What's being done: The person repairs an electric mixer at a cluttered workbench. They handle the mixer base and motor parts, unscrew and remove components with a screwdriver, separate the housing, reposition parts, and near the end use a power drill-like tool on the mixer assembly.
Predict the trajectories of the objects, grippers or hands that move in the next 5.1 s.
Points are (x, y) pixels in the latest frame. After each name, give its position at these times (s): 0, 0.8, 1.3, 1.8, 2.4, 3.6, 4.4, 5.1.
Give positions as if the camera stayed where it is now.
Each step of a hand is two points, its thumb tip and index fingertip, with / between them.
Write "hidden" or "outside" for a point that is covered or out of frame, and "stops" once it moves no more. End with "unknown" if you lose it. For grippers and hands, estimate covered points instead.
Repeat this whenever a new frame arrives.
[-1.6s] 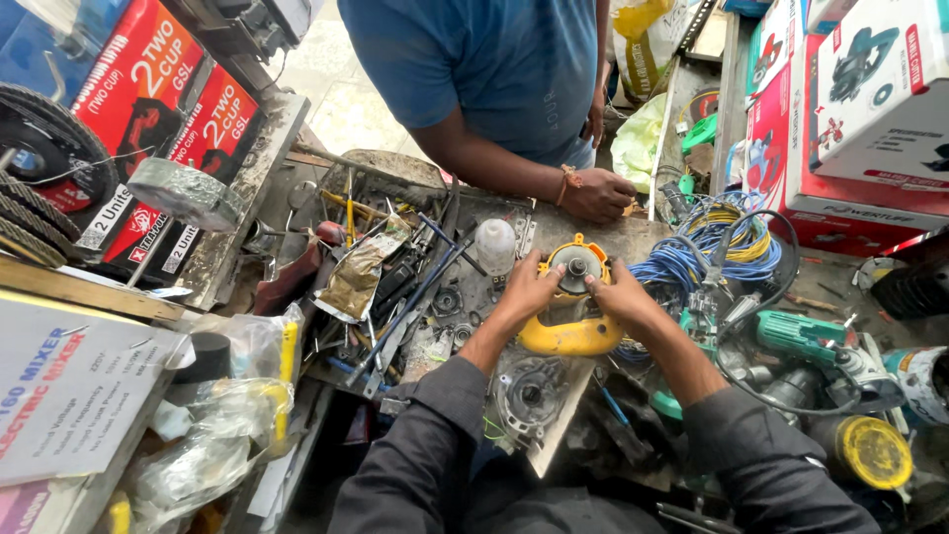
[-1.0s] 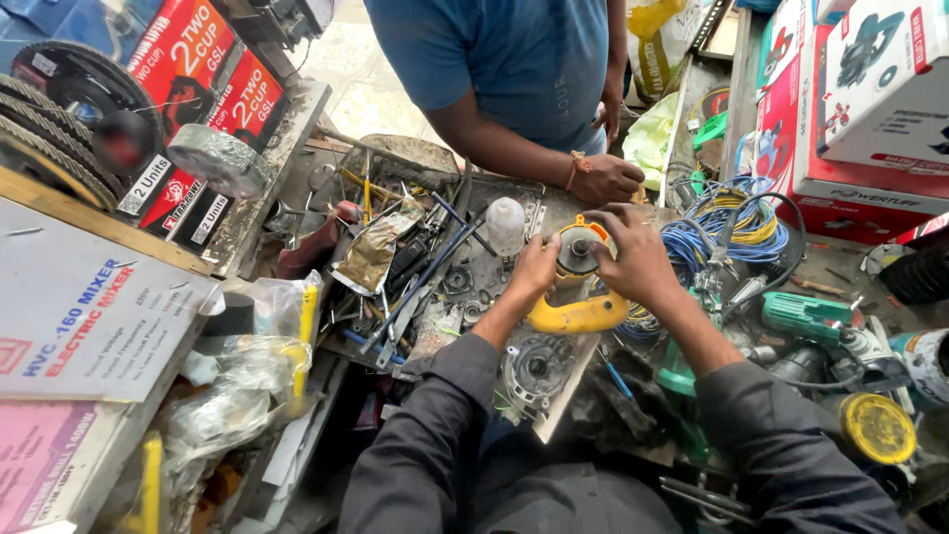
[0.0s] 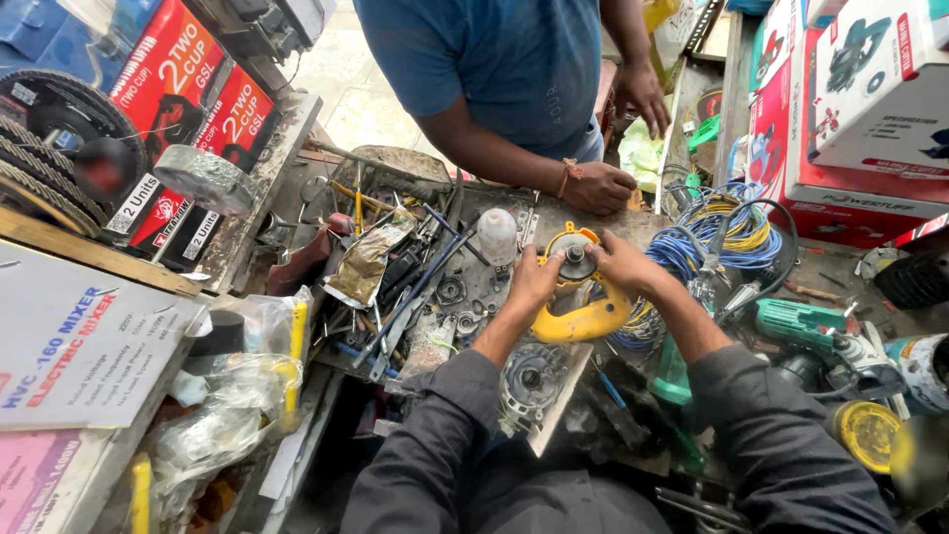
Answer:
yellow motor housing with handle: (575, 283) (575, 280) (576, 282) (577, 285) (582, 290) (588, 299) stops
green and white foil grease pouch: (368, 260) (368, 260) (368, 260) (368, 260) (368, 260) (378, 261) (517, 373) (486, 405)
left hand: (562, 252)/(550, 253) (551, 248)/(543, 257) (549, 242)/(544, 252) (531, 317)/(502, 298) (533, 376)/(498, 350) (376, 230)/(374, 228) (528, 357)/(523, 313) (497, 379)/(497, 369)
right hand: (585, 246)/(596, 246) (598, 247)/(590, 214) (571, 251)/(604, 257) (581, 297)/(609, 254) (591, 300)/(613, 258) (627, 308)/(646, 278) (544, 332)/(541, 312) (556, 363)/(551, 352)

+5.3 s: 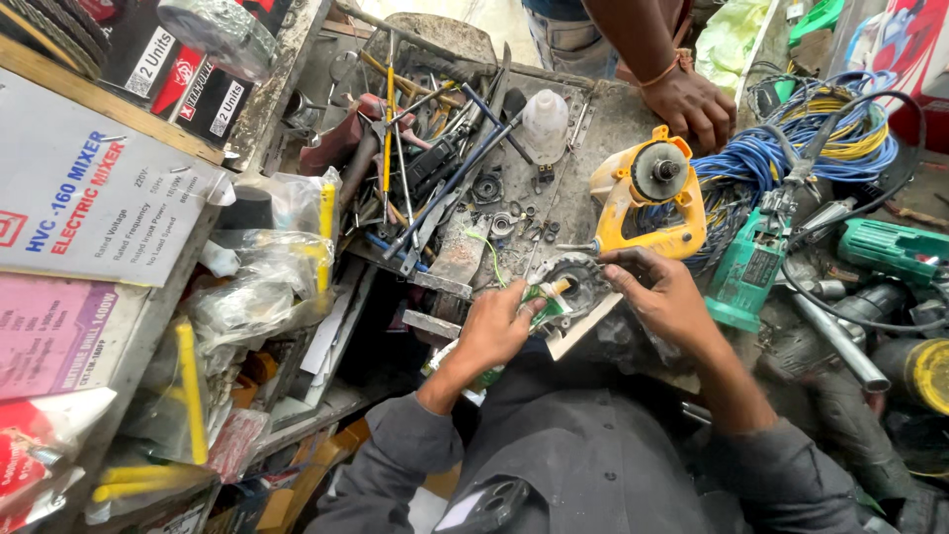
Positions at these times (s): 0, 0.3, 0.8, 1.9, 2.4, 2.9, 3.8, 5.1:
green and white foil grease pouch: (512, 326) (518, 331) (523, 328) (527, 316) (529, 310) stops
left hand: (543, 301)/(527, 299) (544, 309)/(528, 312) (547, 309)/(532, 309) (533, 291)/(521, 281) (531, 296)/(515, 278) (531, 294)/(527, 286) (539, 294)/(538, 287) (539, 293)/(527, 293)
right hand: (606, 271)/(599, 259) (581, 307)/(578, 275) (571, 315)/(567, 283) (570, 313)/(570, 278) (559, 316)/(567, 280) (575, 309)/(576, 280) (579, 306)/(564, 262) (566, 318)/(567, 281)

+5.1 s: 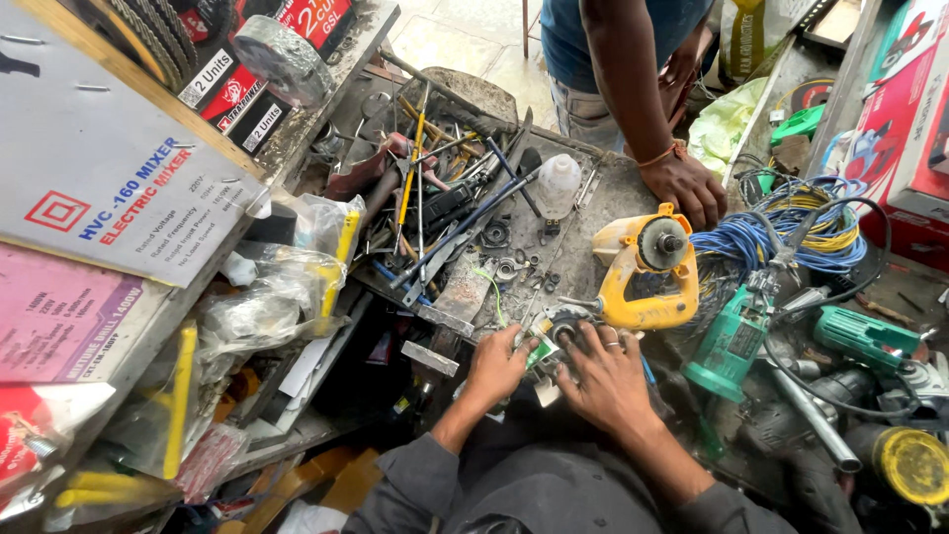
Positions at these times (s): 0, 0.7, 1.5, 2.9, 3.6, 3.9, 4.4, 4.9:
metal gear housing with base plate: (566, 338) (564, 338) (566, 339) (570, 341) (567, 361) (569, 370) stops
green and white foil grease pouch: (526, 356) (529, 353) (482, 234) (449, 250) stops
left hand: (537, 341)/(524, 340) (536, 343)/(527, 335) (492, 221)/(477, 213) (539, 317)/(517, 289) (542, 328)/(535, 331) (514, 306)/(536, 319) (518, 324)/(568, 330) (526, 338)/(569, 337)
right hand: (561, 369)/(565, 334) (563, 369)/(566, 343) (558, 368)/(569, 347) (604, 374)/(631, 347) (593, 378)/(631, 319) (607, 389)/(644, 327) (611, 377)/(635, 318) (575, 407)/(598, 353)

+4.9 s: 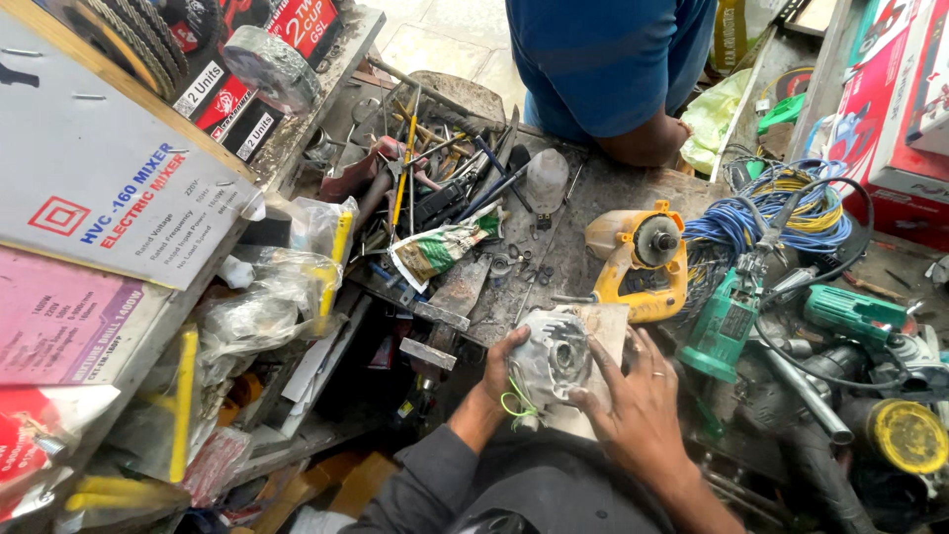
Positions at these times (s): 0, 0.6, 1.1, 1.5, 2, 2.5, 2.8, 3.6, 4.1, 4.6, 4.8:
yellow motor housing with handle: (642, 264) (642, 264) (636, 265) (612, 263) (616, 287) (607, 297) (609, 301) (611, 302) (611, 302) (622, 301) (626, 303)
metal gear housing with base plate: (566, 363) (566, 364) (538, 351) (501, 280) (570, 207) (604, 214) (617, 218) (627, 227) (630, 228) (630, 235) (624, 234)
left hand: (523, 329)/(566, 326) (530, 327)/(567, 319) (502, 328)/(545, 314) (503, 290)/(481, 218) (592, 260)/(587, 168) (627, 259)/(631, 170) (644, 262)/(642, 173) (655, 271)/(645, 182) (653, 276)/(649, 185) (658, 289)/(644, 171) (645, 292)/(606, 187)
right hand: (574, 393)/(595, 339) (655, 330)/(663, 309) (651, 272)/(671, 272) (637, 265)/(652, 264) (634, 282)/(640, 274) (626, 282)/(633, 270) (646, 278)/(640, 269) (664, 277)/(649, 280) (665, 268)/(649, 269) (688, 247)/(681, 242) (697, 159)/(710, 141)

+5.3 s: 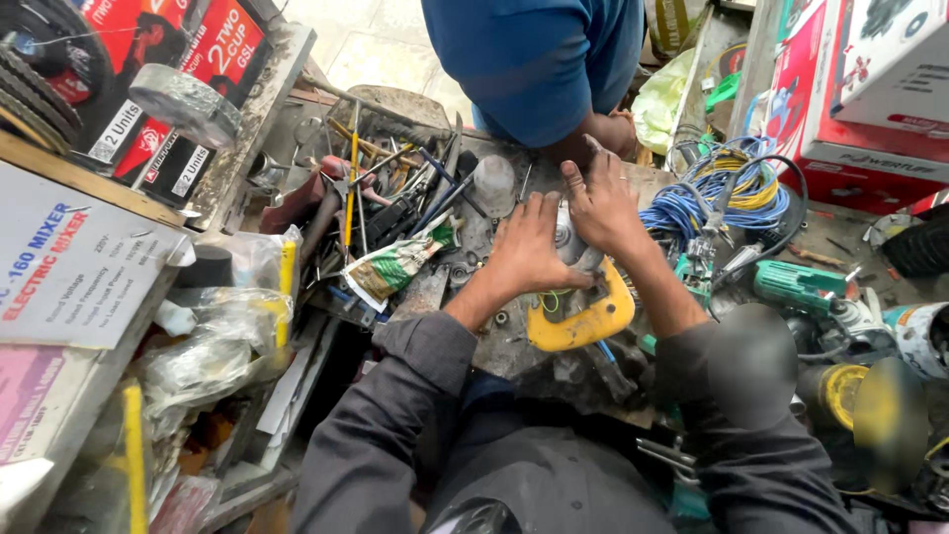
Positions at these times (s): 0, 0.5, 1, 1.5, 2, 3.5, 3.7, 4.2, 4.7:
yellow motor housing with handle: (581, 300) (577, 299) (575, 299) (577, 299) (579, 295) (583, 260) (570, 262) (547, 248) (545, 259)
metal gear housing with base plate: (572, 236) (567, 233) (568, 234) (563, 234) (566, 232) (536, 241) (591, 293) (582, 266) (571, 274)
left hand: (595, 284)/(550, 189) (595, 283)/(550, 199) (595, 289)/(557, 182) (590, 289)/(542, 189) (591, 288)/(544, 185) (507, 255)/(561, 250) (523, 264)/(563, 250) (540, 250)/(559, 229) (524, 253)/(561, 233)
right hand: (563, 159)/(589, 127) (562, 161)/(592, 129) (579, 155)/(601, 133) (585, 152)/(600, 137) (621, 200)/(607, 194) (625, 285)/(582, 203) (617, 283)/(569, 219) (591, 235)/(537, 212) (588, 247)/(535, 228)

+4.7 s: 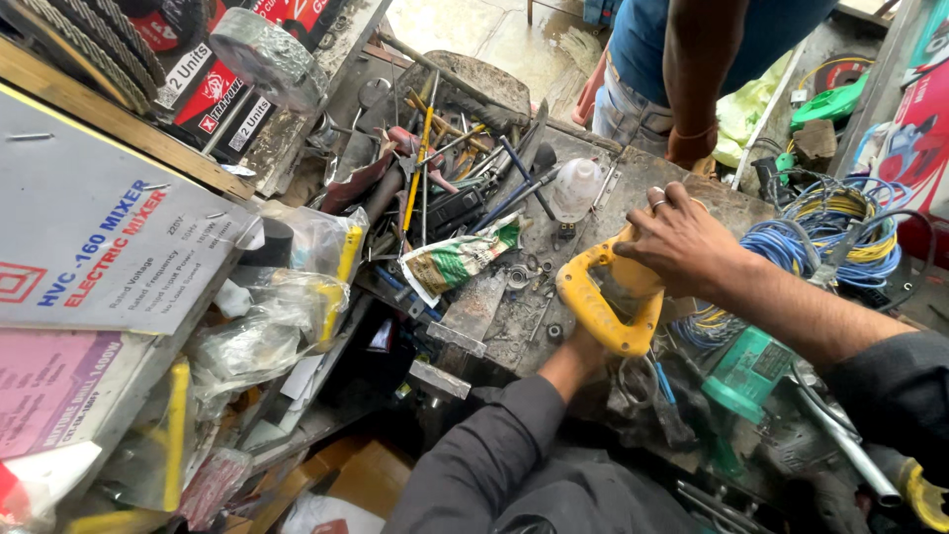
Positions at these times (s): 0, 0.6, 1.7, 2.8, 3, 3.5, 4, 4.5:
yellow motor housing with handle: (623, 285) (613, 298) (618, 310) (625, 312) (625, 309) (635, 310) stops
metal gear housing with base plate: (649, 307) (620, 314) (621, 331) (623, 331) stops
left hand: (599, 274)/(642, 256) (594, 299)/(602, 290) (534, 308)/(534, 285) (536, 283)/(538, 288) (533, 288)/(536, 287) (564, 289)/(557, 251) (589, 294)/(598, 282) (595, 288)/(587, 270)
right hand: (678, 284)/(619, 250) (626, 298)/(602, 261) (590, 236)/(589, 227) (596, 231)/(598, 220) (597, 231)/(599, 219) (615, 216)/(615, 208) stops

